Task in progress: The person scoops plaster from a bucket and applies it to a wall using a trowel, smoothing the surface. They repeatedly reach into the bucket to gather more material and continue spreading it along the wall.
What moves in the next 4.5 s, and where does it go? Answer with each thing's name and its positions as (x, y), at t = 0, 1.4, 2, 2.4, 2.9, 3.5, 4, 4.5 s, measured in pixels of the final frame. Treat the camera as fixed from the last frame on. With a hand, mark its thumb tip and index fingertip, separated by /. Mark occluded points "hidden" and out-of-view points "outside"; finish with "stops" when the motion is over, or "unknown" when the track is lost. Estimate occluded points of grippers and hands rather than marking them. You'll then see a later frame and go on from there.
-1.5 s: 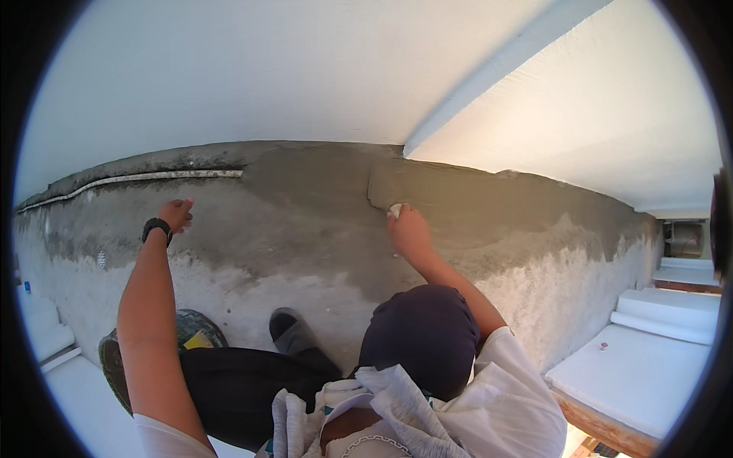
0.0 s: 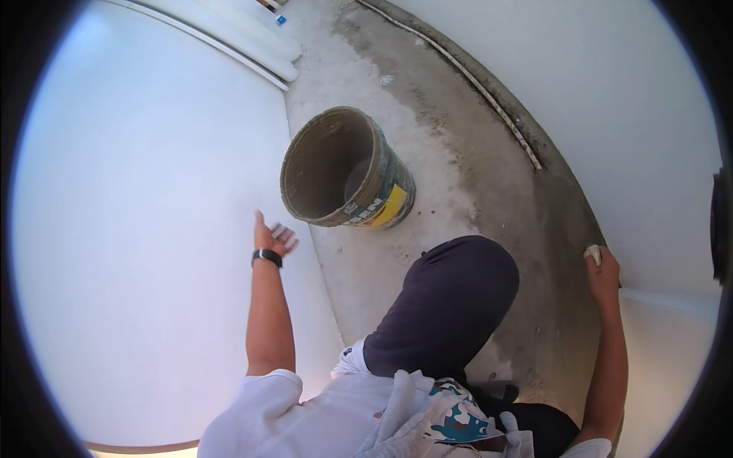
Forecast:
metal trowel with pale handle: (596, 253) (596, 303) (551, 358) (576, 375) (556, 358) (569, 415) (560, 391) (549, 397)
teal bucket with yellow label: (347, 172) (350, 141) (305, 124) (307, 140) (301, 148) (293, 150) stops
left hand: (255, 208)/(281, 219) (272, 180)/(304, 176) (256, 189)/(272, 176) (259, 182)/(279, 176) (241, 192)/(276, 188) (226, 188)/(261, 177) (220, 189)/(257, 175) (225, 184)/(262, 180)
right hand: (589, 253)/(594, 256) (592, 317)/(600, 319) (548, 368)/(546, 371) (566, 377)/(559, 381) (545, 371)/(543, 375) (561, 406)/(558, 410) (544, 381)/(544, 386) (535, 383)/(532, 388)

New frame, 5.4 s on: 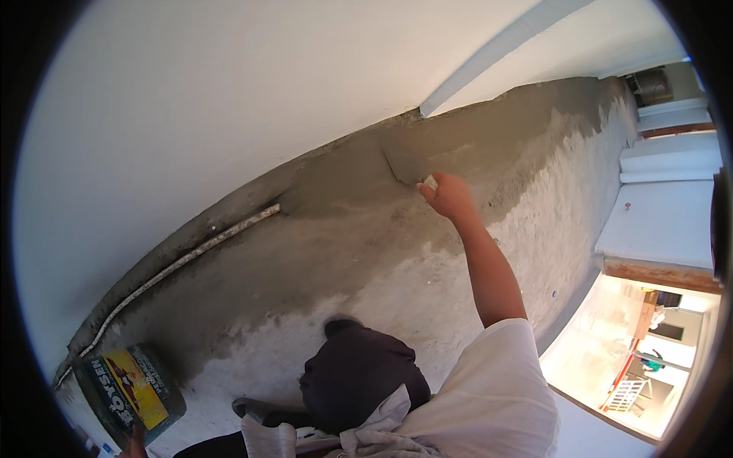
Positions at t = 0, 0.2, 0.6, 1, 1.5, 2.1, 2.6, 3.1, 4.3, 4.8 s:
metal trowel with pale handle: (404, 169) (402, 167) (441, 153) (416, 154) (472, 151) (462, 143) (418, 167) (424, 152) (460, 156) (401, 161)
left hand: (106, 439)/(118, 417) (103, 435)/(116, 414) (101, 430)/(116, 409) (97, 426)/(113, 406) (100, 431)/(117, 411) stops
right hand: (422, 188)/(435, 186) (416, 185)/(427, 183) (453, 168)/(464, 170) (438, 174)/(450, 171) (481, 164)/(490, 170) (471, 155)/(478, 172) (438, 181)/(450, 190) (440, 172)/(454, 176) (466, 166)/(475, 183) (411, 178)/(425, 188)

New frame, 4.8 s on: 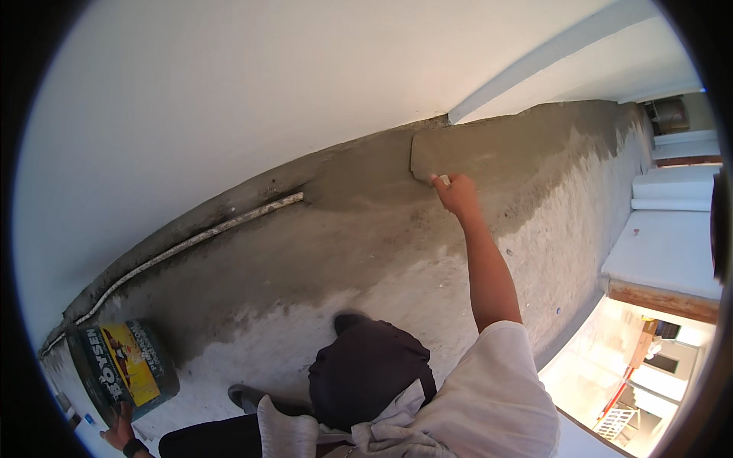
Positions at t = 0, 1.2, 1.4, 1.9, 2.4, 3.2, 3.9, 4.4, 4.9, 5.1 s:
metal trowel with pale handle: (426, 161) (339, 196) (427, 182) (442, 188) (398, 199) (334, 217) (331, 210) (326, 200) (362, 186) (388, 174)
left hand: (99, 426)/(111, 402) (98, 416)/(104, 408) (99, 414)/(104, 405) (98, 418)/(100, 411) (96, 419)/(98, 410) (114, 409)/(110, 405) (105, 403)/(105, 417) (96, 405)/(105, 405) (105, 400)/(102, 408) (102, 401)/(104, 404)
right hand: (433, 178)/(445, 189) (356, 215)/(373, 213) (425, 206)/(440, 210) (426, 221)/(437, 223) (378, 238)/(391, 237) (340, 260)/(349, 247) (344, 243)/(351, 228) (340, 219)/(354, 224) (381, 197)/(394, 204) (403, 189)/(415, 198)

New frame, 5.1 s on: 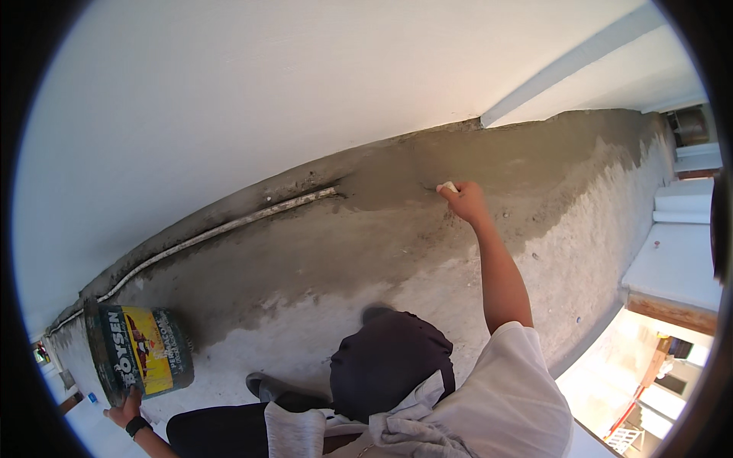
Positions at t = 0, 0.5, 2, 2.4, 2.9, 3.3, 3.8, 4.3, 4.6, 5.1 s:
metal trowel with pale handle: (425, 173) (476, 166) (452, 171) (422, 184) (366, 201) (376, 202) (329, 161) (197, 222) (143, 264) hidden
teal bucket with yellow label: (139, 350) (136, 352) (137, 349) (138, 346) (140, 345) (138, 355) (140, 325) (136, 321) (153, 313) (160, 309)
left hand: (115, 387)/(117, 388) (104, 395)/(115, 384) (112, 383)/(118, 383) (123, 386)/(121, 386) (118, 383)/(118, 380) (120, 397)/(123, 388) (108, 376)/(125, 356) (84, 334)/(104, 332) (91, 313)/(112, 317) (110, 314)/(119, 311)
right hand: (439, 189)/(449, 198) (481, 189)/(486, 201) (462, 192)/(476, 195) (436, 205)/(451, 207) (382, 226)/(397, 219) (385, 218)/(402, 203) (346, 163)/(372, 155) (221, 222)/(218, 204) (171, 275)/(177, 265) (159, 309)/(163, 313)

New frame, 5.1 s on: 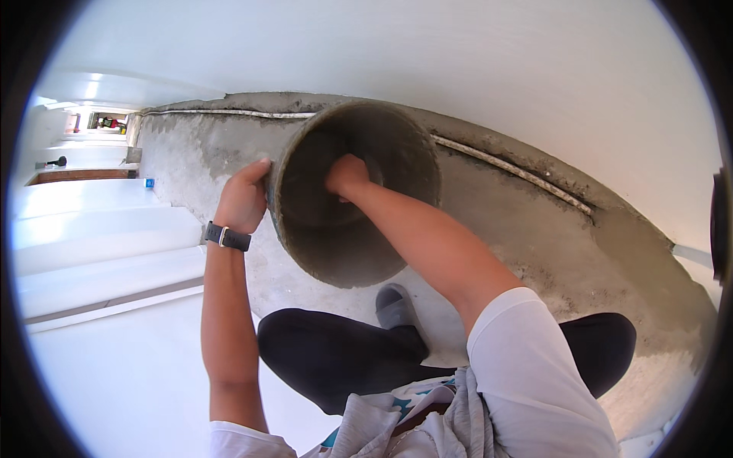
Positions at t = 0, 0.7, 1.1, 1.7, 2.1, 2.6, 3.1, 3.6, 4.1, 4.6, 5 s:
metal trowel with pale handle: hidden hidden hidden hidden hidden hidden (354, 152) (354, 139) (354, 135) (345, 152) (328, 202)
teal bucket with yellow label: (354, 192) (340, 183) (347, 184) (345, 185) (346, 189) (344, 189) (346, 189) (349, 191) (349, 190) (350, 183) (359, 185)
left hand: (262, 158)/(280, 160) (247, 152)/(267, 154) (262, 146)/(281, 152) (263, 147)/(281, 152) (265, 147)/(283, 153) (264, 147)/(281, 152) (267, 145)/(285, 151) (276, 140)/(295, 146) (277, 139)/(294, 147) (276, 136)/(294, 144) (284, 146)/(302, 155)
right hand: (331, 181)/(334, 188) (333, 210)/(332, 207) (350, 167)/(351, 159) (349, 168)/(346, 160) (350, 170)/(350, 172) (346, 172)/(346, 172) (343, 177)/(343, 175) (335, 161)/(334, 157) (344, 160)/(346, 155) (363, 179)/(367, 176) (312, 193)/(330, 201)

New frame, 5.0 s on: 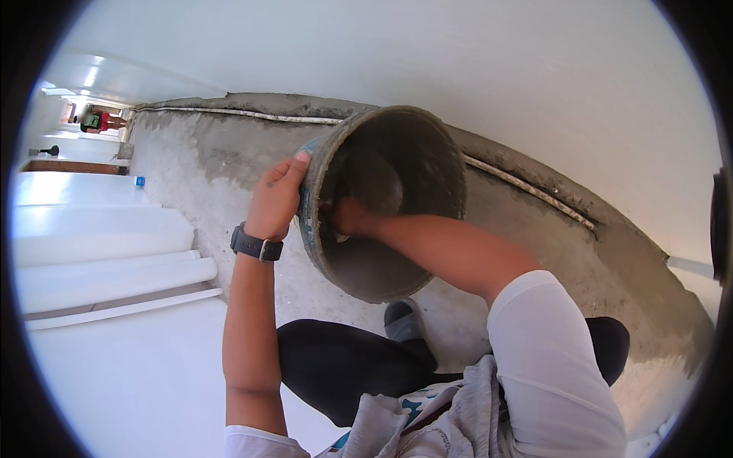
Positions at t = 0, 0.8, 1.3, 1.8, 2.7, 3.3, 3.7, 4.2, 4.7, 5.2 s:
metal trowel with pale handle: (333, 218) (323, 210) (416, 203) (612, 274) (602, 284) (598, 318) stops
teal bucket with yellow label: (381, 203) (372, 201) (389, 199) (438, 198) (457, 202) (415, 205) (407, 203) (404, 201) (415, 206) (422, 200)
left hand: (302, 155)/(319, 167) (288, 155)/(307, 165) (327, 148)/(343, 169) (374, 147)/(389, 170) (426, 156)/(425, 181) (355, 167)/(363, 165) (298, 211)/(305, 211) (300, 217)/(322, 226) unknown
right hand: (317, 207)/(334, 216) (314, 202)/(317, 203) (431, 199)/(443, 207) (590, 289)/(598, 289) (583, 306)/(594, 299) (582, 337)/(592, 332) (599, 335)/(607, 335) (461, 247)/(484, 238) (458, 267)/(482, 269) (456, 265)/(487, 271)

